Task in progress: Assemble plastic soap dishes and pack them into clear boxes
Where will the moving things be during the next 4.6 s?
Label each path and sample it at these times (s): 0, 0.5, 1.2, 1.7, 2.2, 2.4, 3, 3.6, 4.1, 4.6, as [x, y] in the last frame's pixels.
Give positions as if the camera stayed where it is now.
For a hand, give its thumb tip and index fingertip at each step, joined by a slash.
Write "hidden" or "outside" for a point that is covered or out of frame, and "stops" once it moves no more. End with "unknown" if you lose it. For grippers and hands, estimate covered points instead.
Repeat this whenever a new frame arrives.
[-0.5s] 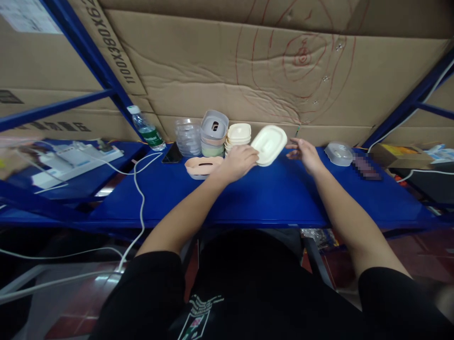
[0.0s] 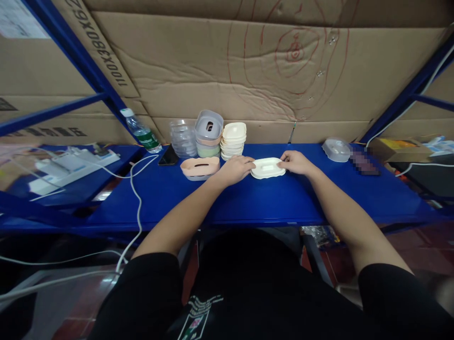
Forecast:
cream soap dish base: [267, 167] [264, 176] [262, 177] [262, 177] [262, 177] [262, 177] [262, 177] [262, 177] [262, 177] hidden
pink slotted soap dish: [200, 166] [200, 166] [203, 165] [205, 164] [236, 140] [257, 152] [266, 164] [266, 171] stops
left hand: [250, 170]/[254, 170] [246, 176]/[253, 175] [224, 169]/[212, 169] [221, 159]/[215, 164] [233, 134]/[227, 150] [254, 151]/[250, 161] [253, 175]/[255, 158] [252, 185]/[252, 171] stops
right hand: [278, 166]/[281, 164] [274, 175]/[285, 176] [272, 175]/[285, 174] [272, 173]/[285, 174] [264, 176]/[264, 149] [261, 177]/[271, 132] [273, 180]/[270, 158] [275, 185]/[271, 166] [275, 186]/[268, 166] [275, 187]/[266, 164]

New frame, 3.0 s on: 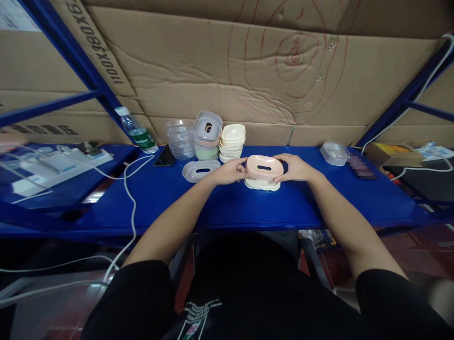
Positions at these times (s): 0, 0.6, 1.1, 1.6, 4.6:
clear plastic lid: [179, 128] [179, 128] [179, 128] [179, 128] [156, 90]
left hand: [251, 178]/[254, 161] [250, 188]/[250, 173] [250, 189]/[249, 173] [250, 188]/[248, 172] [124, 95]/[144, 93]

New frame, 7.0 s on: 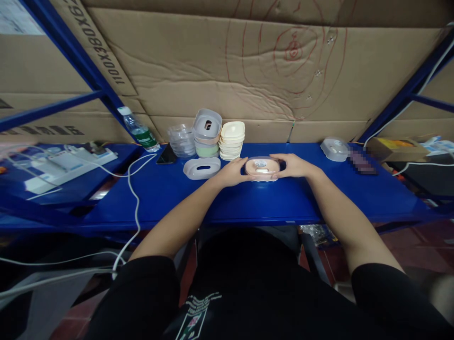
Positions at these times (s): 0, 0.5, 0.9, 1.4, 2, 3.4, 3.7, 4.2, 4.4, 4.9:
pink slotted soap dish: [262, 170] [262, 170] [262, 170] [263, 168] [304, 148] [315, 147] stops
clear plastic lid: [262, 167] [262, 168] [262, 168] [263, 166] [304, 145] [315, 144] stops
left hand: [254, 179]/[249, 158] [254, 179]/[250, 159] [254, 180]/[250, 164] [252, 177]/[249, 168] [253, 181]/[253, 171] [253, 181]/[254, 171] [253, 181]/[254, 171] [244, 152]/[241, 137] [234, 144]/[233, 131] [230, 143]/[234, 139]
right hand: [272, 179]/[267, 155] [273, 179]/[267, 156] [273, 179]/[266, 156] [271, 179]/[262, 159] [299, 152]/[311, 147] [296, 153]/[306, 140] [286, 155]/[292, 141] [276, 167]/[276, 156] stops

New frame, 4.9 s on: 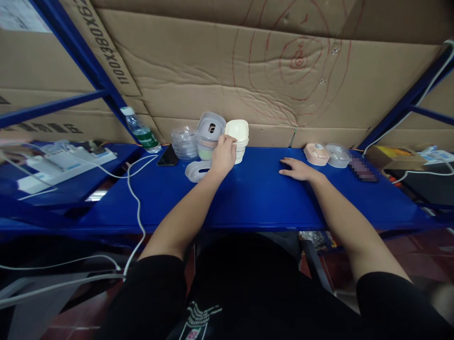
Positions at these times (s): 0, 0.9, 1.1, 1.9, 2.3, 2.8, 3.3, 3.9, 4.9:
cream soap dish base: [236, 131] [235, 121] [236, 119] [272, 161] [267, 170] [266, 180] stops
gray slotted soap dish: [201, 171] [201, 171] [201, 171] [201, 171] [201, 171] [201, 171] [203, 170] [241, 148] [259, 175]
left hand: [233, 146]/[237, 142] [233, 147]/[236, 146] [234, 146]/[238, 145] [265, 177]/[259, 172] [252, 170]/[253, 160] [251, 177]/[253, 174] [225, 179]/[216, 176] [246, 161]/[238, 165] [244, 182]/[247, 174]
right hand: [278, 172]/[278, 161] [278, 172]/[279, 161] [279, 172]/[278, 161] [275, 168]/[272, 145] [276, 162]/[284, 170] [278, 175]/[284, 179] [277, 175]/[285, 178] [268, 176]/[267, 159] [272, 188]/[267, 170]

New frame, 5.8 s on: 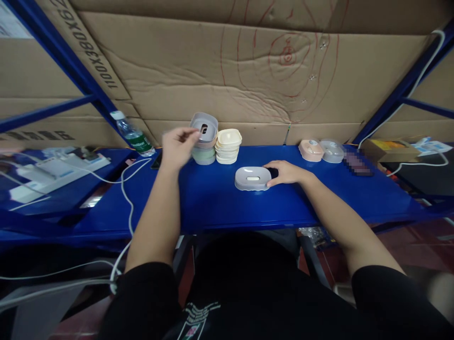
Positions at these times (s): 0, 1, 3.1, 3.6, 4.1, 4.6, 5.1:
clear plastic lid: hidden [174, 131] [253, 173] [253, 174] [253, 174] [254, 173] [256, 167]
left hand: [199, 132]/[198, 133] [173, 123]/[170, 125] unknown

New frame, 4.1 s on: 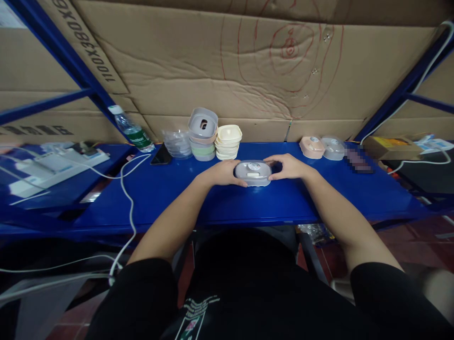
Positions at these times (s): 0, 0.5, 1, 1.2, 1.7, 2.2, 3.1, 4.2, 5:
gray slotted soap dish: [253, 174] [254, 173] [256, 167] [260, 163] [287, 151] [292, 148] [291, 147] stops
clear plastic lid: [253, 171] [254, 170] [256, 164] [260, 160] [287, 147] [292, 144] [291, 144] stops
right hand: [268, 181]/[261, 162] [266, 177]/[260, 159] [265, 177]/[258, 160] [267, 171]/[262, 155] [285, 154]/[292, 149] [290, 150]/[298, 148] [290, 150]/[296, 144] [286, 150]/[292, 142] [277, 151]/[281, 139]

